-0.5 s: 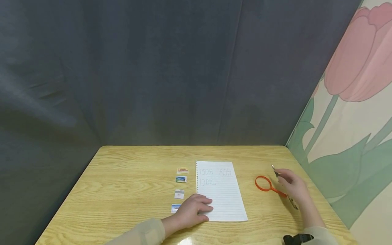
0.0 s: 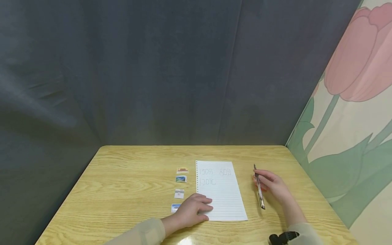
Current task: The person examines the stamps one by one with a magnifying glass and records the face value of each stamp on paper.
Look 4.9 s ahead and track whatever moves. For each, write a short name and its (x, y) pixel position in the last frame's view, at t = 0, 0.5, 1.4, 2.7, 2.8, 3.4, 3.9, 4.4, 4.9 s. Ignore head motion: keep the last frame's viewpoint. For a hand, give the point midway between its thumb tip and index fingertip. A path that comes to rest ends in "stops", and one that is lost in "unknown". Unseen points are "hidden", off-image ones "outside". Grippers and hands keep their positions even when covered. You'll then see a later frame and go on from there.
black and clear pen: (259, 187) (254, 176) (239, 175) (240, 178) (240, 178) (242, 175) stops
right hand: (259, 174) (243, 172) (230, 179) (232, 182) (232, 183) (234, 179) stops

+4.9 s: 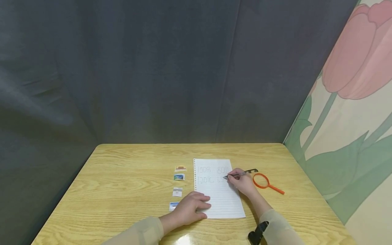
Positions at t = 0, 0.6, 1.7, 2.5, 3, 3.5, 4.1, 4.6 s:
black and clear pen: (241, 174) (242, 175) (245, 174) (248, 175) (247, 175) (247, 175) (251, 178) (253, 178)
right hand: (233, 177) (235, 180) (237, 177) (239, 178) (238, 179) (240, 178) (242, 181) (242, 177)

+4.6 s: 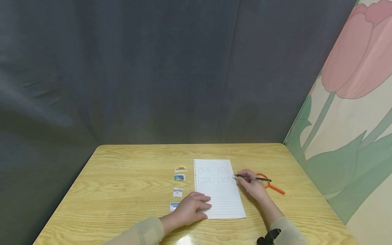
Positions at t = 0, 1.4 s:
black and clear pen: (253, 178) (288, 181)
left hand: (214, 211) (187, 190)
right hand: (242, 177) (288, 178)

